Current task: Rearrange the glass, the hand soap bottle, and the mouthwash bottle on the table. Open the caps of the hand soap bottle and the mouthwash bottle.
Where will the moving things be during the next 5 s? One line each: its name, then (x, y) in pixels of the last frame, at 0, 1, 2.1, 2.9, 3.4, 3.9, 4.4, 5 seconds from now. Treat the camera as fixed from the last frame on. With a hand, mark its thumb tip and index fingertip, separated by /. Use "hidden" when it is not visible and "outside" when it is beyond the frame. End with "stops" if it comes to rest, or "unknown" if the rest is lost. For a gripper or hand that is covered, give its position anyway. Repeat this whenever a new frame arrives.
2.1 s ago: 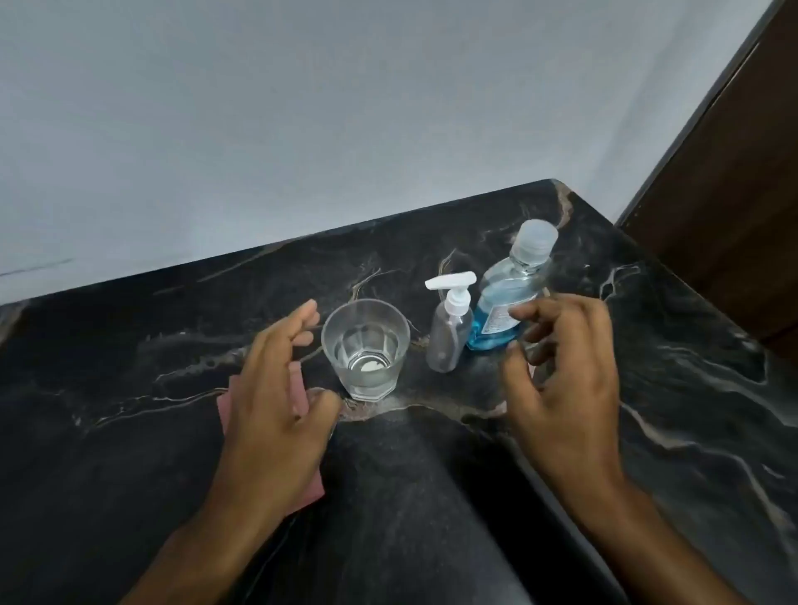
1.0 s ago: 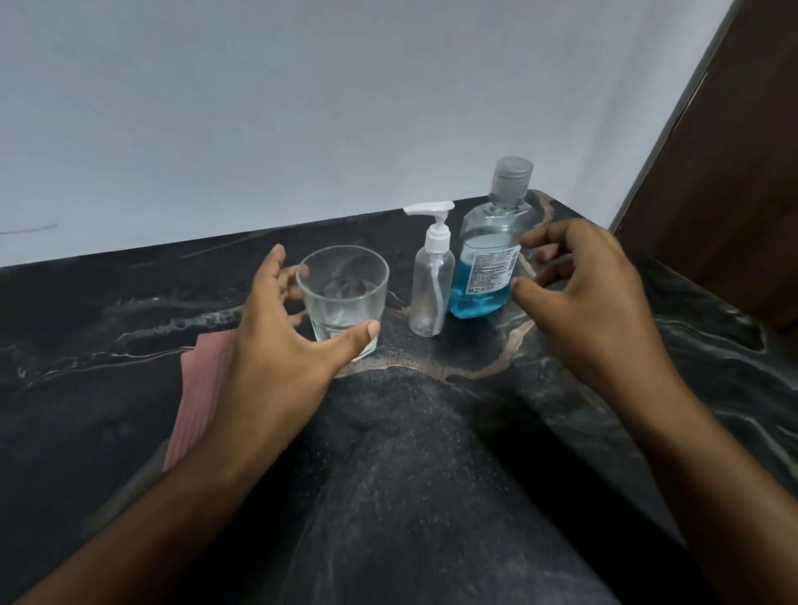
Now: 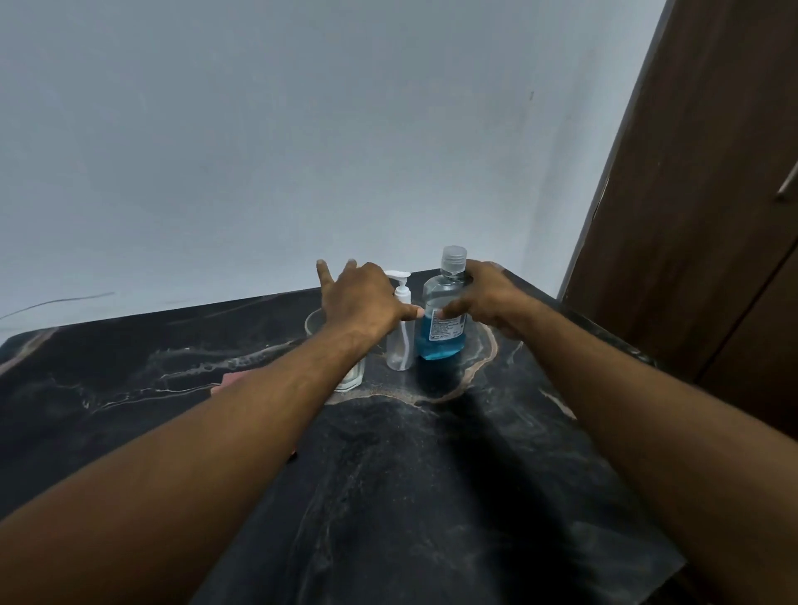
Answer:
large mouthwash bottle: (443, 318) (473, 411) (472, 419) (502, 435) (501, 447) (514, 459) (527, 479) (546, 551)
small clear soap bottle: (400, 339) (383, 433) (387, 452) (406, 512) stops
translucent mouthwash cap: (454, 258) (484, 331) (494, 346) (507, 351) (510, 349) (565, 327) (557, 443) (553, 480)
white pump dispenser top: (400, 286) (384, 352) (380, 366) (386, 375) stops
left hand: (428, 301)/(391, 297) (396, 386)/(393, 369) (402, 433)/(380, 387) (496, 396)/(475, 375) (493, 393)/(472, 355) (492, 391)/(475, 363) (478, 410)/(455, 358) (427, 452)/(421, 456)
right hand: (442, 318)/(445, 282) (463, 414)/(469, 354) (498, 362)/(523, 302) (466, 375)/(504, 367) (473, 368)/(488, 347) (547, 341)/(559, 306) (541, 443)/(543, 405) (534, 436)/(538, 398)

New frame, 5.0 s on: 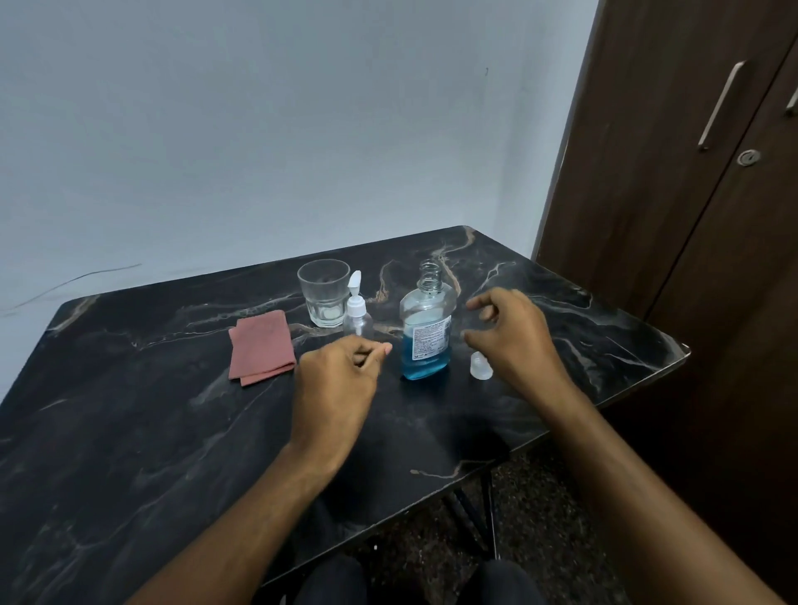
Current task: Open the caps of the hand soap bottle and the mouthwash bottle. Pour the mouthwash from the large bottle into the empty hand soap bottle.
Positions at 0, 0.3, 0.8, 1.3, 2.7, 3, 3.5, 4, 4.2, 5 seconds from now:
large mouthwash bottle: (426, 331) (426, 331) (426, 331) (426, 331) (426, 331) (426, 331) (426, 331) (426, 331) (405, 320) (412, 299)
small clear soap bottle: (358, 332) (358, 332) (338, 357) (334, 366) (252, 352) (250, 348) (271, 344) (339, 351) (352, 355) (339, 350)
white pump dispenser top: (355, 294) (355, 294) (354, 298) (348, 295) (310, 310) (315, 375) (274, 401) stops
left hand: (386, 344)/(383, 348) (383, 341)/(333, 313) (375, 348)/(346, 340) (375, 351)/(350, 350) (287, 335)/(267, 320) (287, 333)/(269, 317) (309, 337)/(293, 314) (370, 347)/(354, 323) (386, 355)/(361, 324) (385, 356)/(365, 323)
right hand: (467, 334)/(470, 308) (384, 321)/(387, 321) (335, 317)/(360, 316) (342, 314)/(360, 332) (322, 326)/(313, 305) (335, 371)/(322, 363) (355, 369)/(332, 358) (382, 322)/(459, 285) (385, 316)/(454, 283) (436, 330)/(423, 251)

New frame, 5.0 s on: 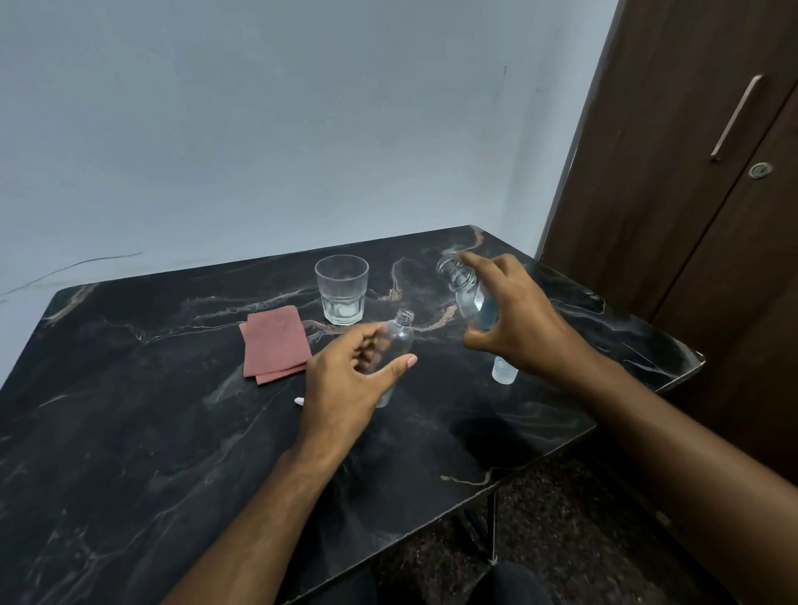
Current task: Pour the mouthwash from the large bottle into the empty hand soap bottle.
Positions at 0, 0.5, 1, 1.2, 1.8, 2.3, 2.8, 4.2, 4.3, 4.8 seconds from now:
large mouthwash bottle: (478, 303) (467, 330) (465, 337) stops
right hand: (465, 332)/(457, 251) (465, 360)/(442, 283) (467, 366)/(440, 289) (470, 366)/(442, 289) (475, 366)/(442, 290) (479, 364)/(444, 288) stops

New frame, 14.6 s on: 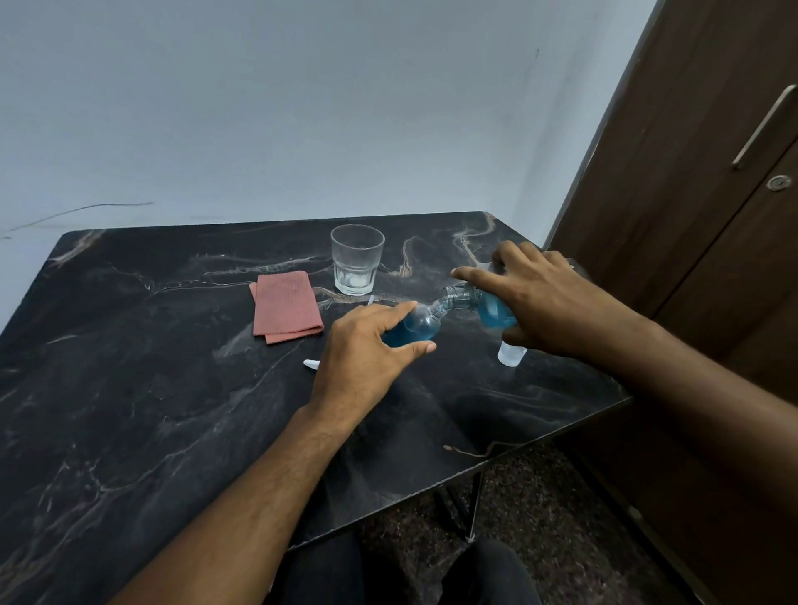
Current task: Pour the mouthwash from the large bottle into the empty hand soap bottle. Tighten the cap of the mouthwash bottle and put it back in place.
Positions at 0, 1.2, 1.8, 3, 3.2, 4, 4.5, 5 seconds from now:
large mouthwash bottle: (494, 306) (488, 304) (490, 278) (475, 323) (475, 323) (480, 313) stops
small clear soap bottle: (409, 329) (412, 332) (408, 334) (436, 330) stops
translucent mouthwash cap: (511, 354) (511, 354) (511, 354) (511, 354) (514, 352) (527, 262) (504, 260) (508, 270)
left hand: (434, 346)/(413, 297) (439, 338)/(417, 294) (427, 333)/(408, 307) (420, 308)/(396, 275) (453, 308)/(452, 279) (513, 307)/(492, 273) (511, 309)/(494, 283) (511, 312)/(491, 279)
right hand: (503, 339)/(458, 263) (483, 340)/(457, 252) (469, 287)/(475, 216) (510, 361)/(514, 309) (501, 367)/(512, 337) (518, 273)/(508, 227) (507, 257)/(479, 237) (470, 240)/(527, 252)

